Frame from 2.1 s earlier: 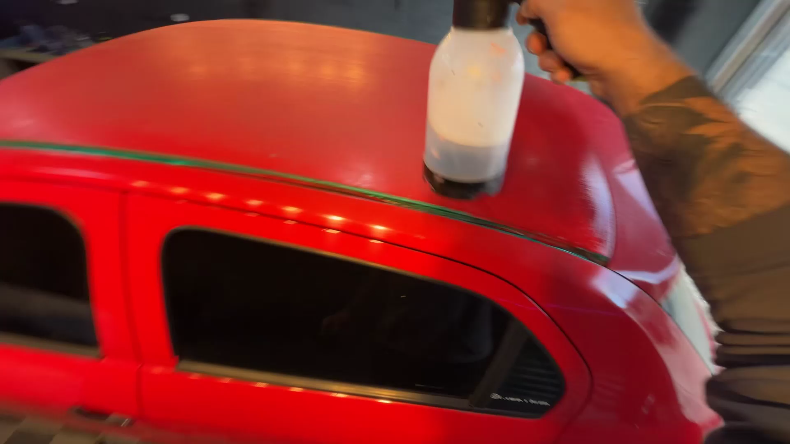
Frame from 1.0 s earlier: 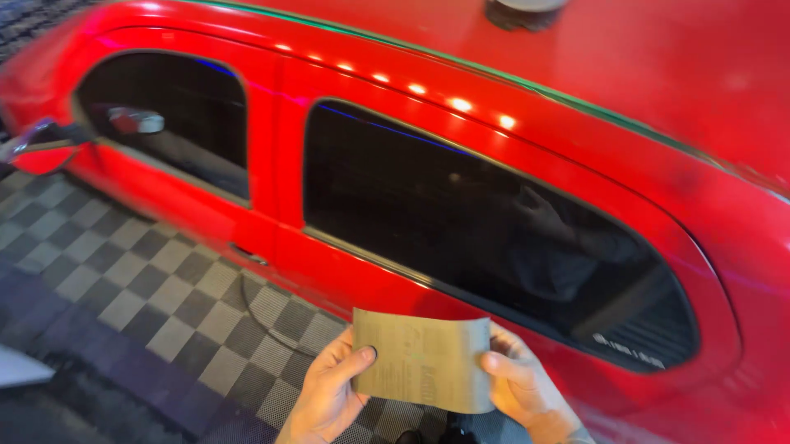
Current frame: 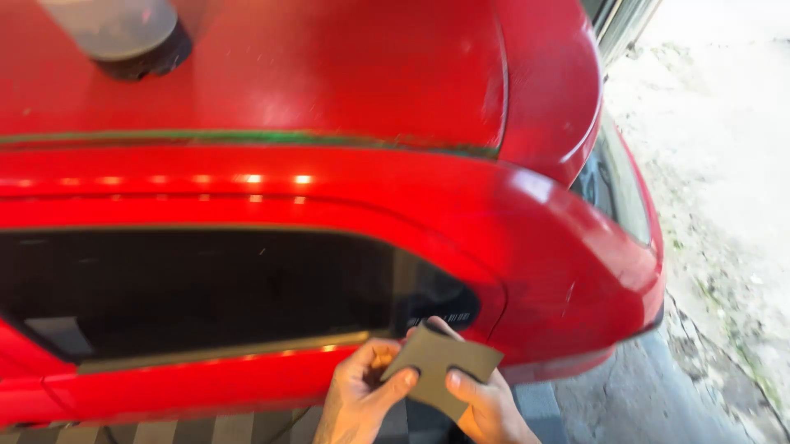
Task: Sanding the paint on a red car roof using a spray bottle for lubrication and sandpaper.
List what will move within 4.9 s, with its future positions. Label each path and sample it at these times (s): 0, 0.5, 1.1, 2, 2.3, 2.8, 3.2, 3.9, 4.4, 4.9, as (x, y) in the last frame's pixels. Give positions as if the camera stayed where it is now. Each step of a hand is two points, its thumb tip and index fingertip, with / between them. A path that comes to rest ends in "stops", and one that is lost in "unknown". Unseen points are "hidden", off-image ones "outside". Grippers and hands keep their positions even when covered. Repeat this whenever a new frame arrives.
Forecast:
gray sandpaper sheet: (442, 368) (564, 204) (488, 108) (451, 120) (483, 72) (483, 70) (472, 86) (488, 57) (499, 117) (479, 41)
left hand: (411, 375)/(408, 356) (409, 307)/(397, 290) (314, 141)/(288, 119) (322, 173)/(294, 153) (323, 153)/(296, 136) (323, 149)/(292, 136) (312, 147)/(281, 128) (317, 132)/(279, 123) (319, 130)/(282, 125) (324, 116)/(286, 112)
right hand: (456, 376)/(432, 329) (559, 214)/(550, 187) (492, 132)/(473, 88) (478, 112)/(461, 75) (481, 113)/(464, 79) (485, 117)/(469, 93) (494, 104)/(465, 80) (518, 106)/(483, 87) (532, 104)/(492, 84) (503, 89)/(470, 64)

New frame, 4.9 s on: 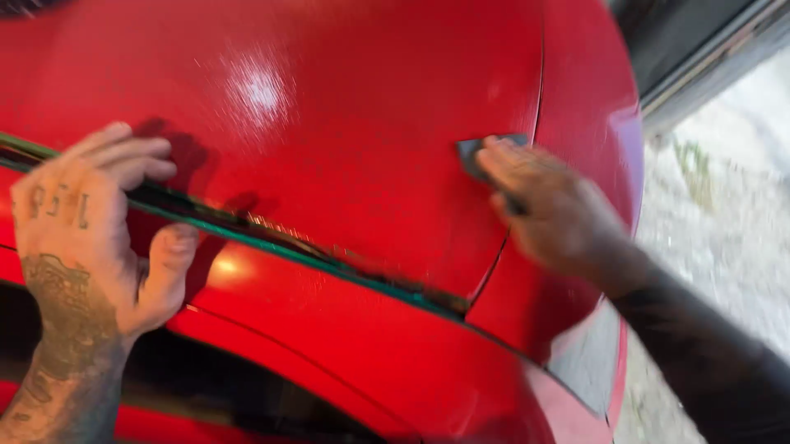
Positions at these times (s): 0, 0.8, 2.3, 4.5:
gray sandpaper sheet: (491, 163) (420, 162) (314, 99) (489, 100)
left hand: (195, 224)/(155, 180) (66, 198)/(33, 144) (75, 217)/(39, 136) (249, 172)/(186, 57)
right hand: (501, 235)/(467, 192) (403, 184)/(385, 134) (318, 164)/(309, 107) (483, 134)/(469, 92)

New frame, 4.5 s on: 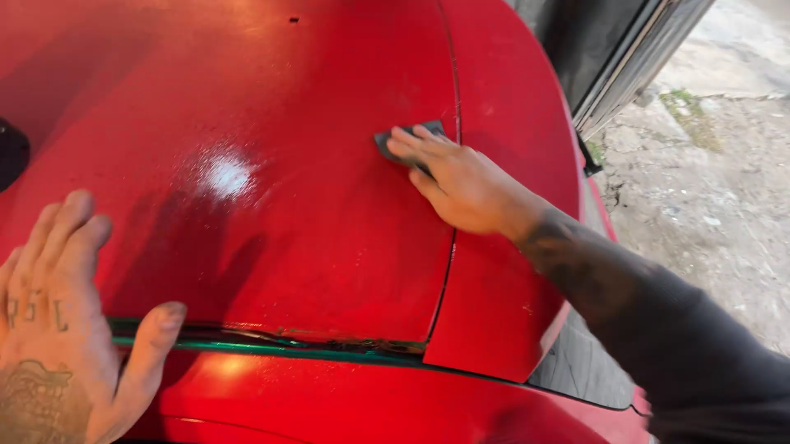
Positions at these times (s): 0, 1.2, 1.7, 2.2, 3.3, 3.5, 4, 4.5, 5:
gray sandpaper sheet: (411, 144) (398, 113) (298, 207) (234, 235) (382, 305) (330, 294) (360, 310) (373, 308) (402, 322)
left hand: (177, 295)/(94, 214) (106, 343)/(23, 269) (109, 336)/(25, 264) (122, 335)/(23, 266) (113, 348)/(31, 270) (106, 350)/(22, 269) outside outside outside
right hand: (415, 176)/(391, 141) (418, 157)/(392, 133) (344, 221)/(296, 203) (272, 200)/(230, 191) (418, 346)/(358, 321) (373, 337)/(297, 312) (396, 347)/(328, 328) (395, 342)/(343, 317) (427, 348)/(368, 325)

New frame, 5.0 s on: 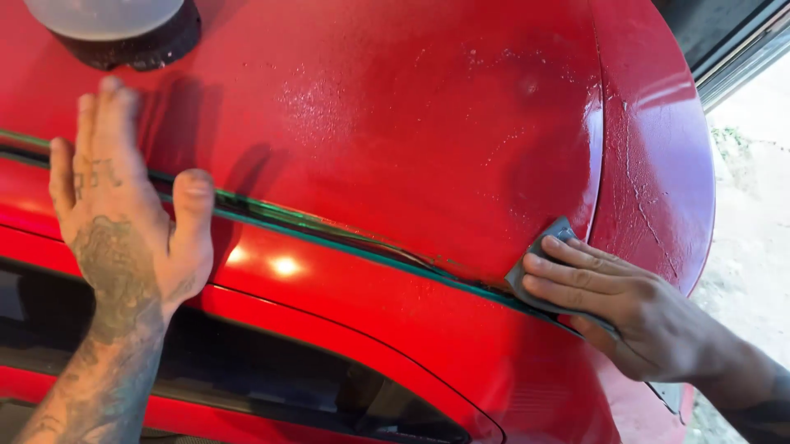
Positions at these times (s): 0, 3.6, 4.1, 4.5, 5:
gray sandpaper sheet: (549, 271) (545, 184) (560, 59) (554, 56) (463, 154)
right hand: (566, 302)/(517, 267) (533, 220)/(535, 177) (561, 78)/(546, 53) (542, 129)/(510, 99) (508, 152)/(474, 134)

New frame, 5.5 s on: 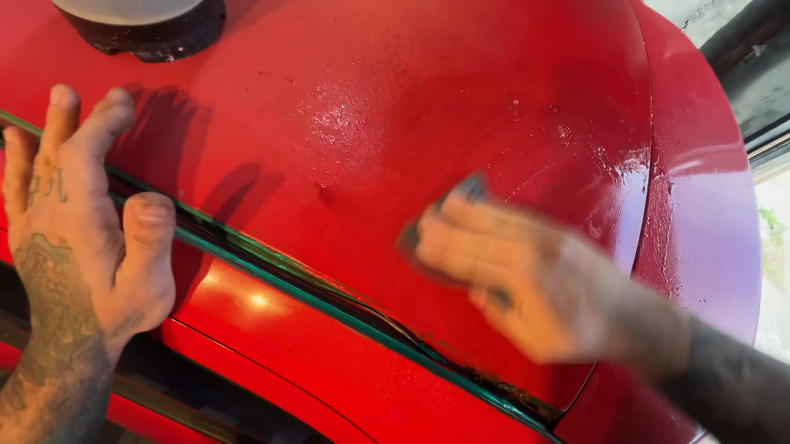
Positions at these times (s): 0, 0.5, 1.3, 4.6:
gray sandpaper sheet: (444, 228) (396, 202) (453, 80) (556, 345)
left hand: (162, 200)/(109, 109) (166, 190)/(124, 109) (166, 213)/(117, 125) (136, 222)/(119, 145)
right hand: (475, 278)/(428, 243) (493, 135)/(455, 105) (417, 194)/(373, 164) (559, 375)/(543, 309)

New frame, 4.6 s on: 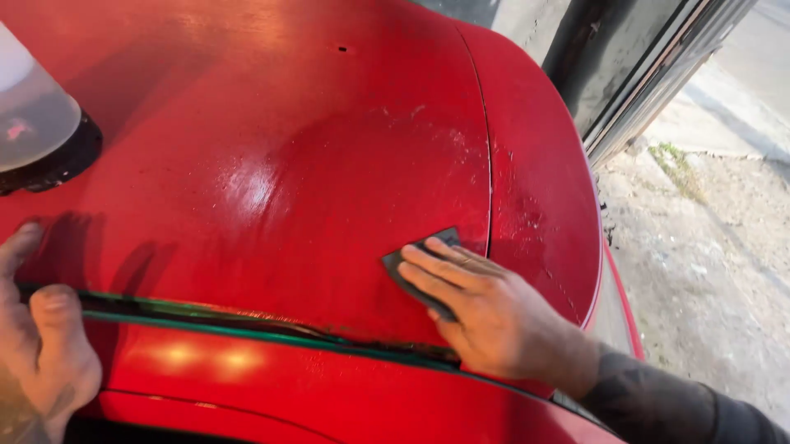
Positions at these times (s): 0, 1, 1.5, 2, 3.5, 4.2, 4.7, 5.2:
gray sandpaper sheet: (426, 268) (377, 261) (377, 253) (437, 202) (438, 213) (439, 201) (434, 221) (431, 224)
left hand: (36, 285)/(8, 235) (386, 296)/(382, 250) (404, 267)/(400, 222) (495, 262)/(465, 193) (528, 315)/(470, 208) (532, 302)/(469, 203) (531, 311)/(473, 209) (528, 312)/(468, 212)
right hand: (436, 290)/(406, 245) (511, 424)/(506, 408) (602, 395)/(603, 374) unknown

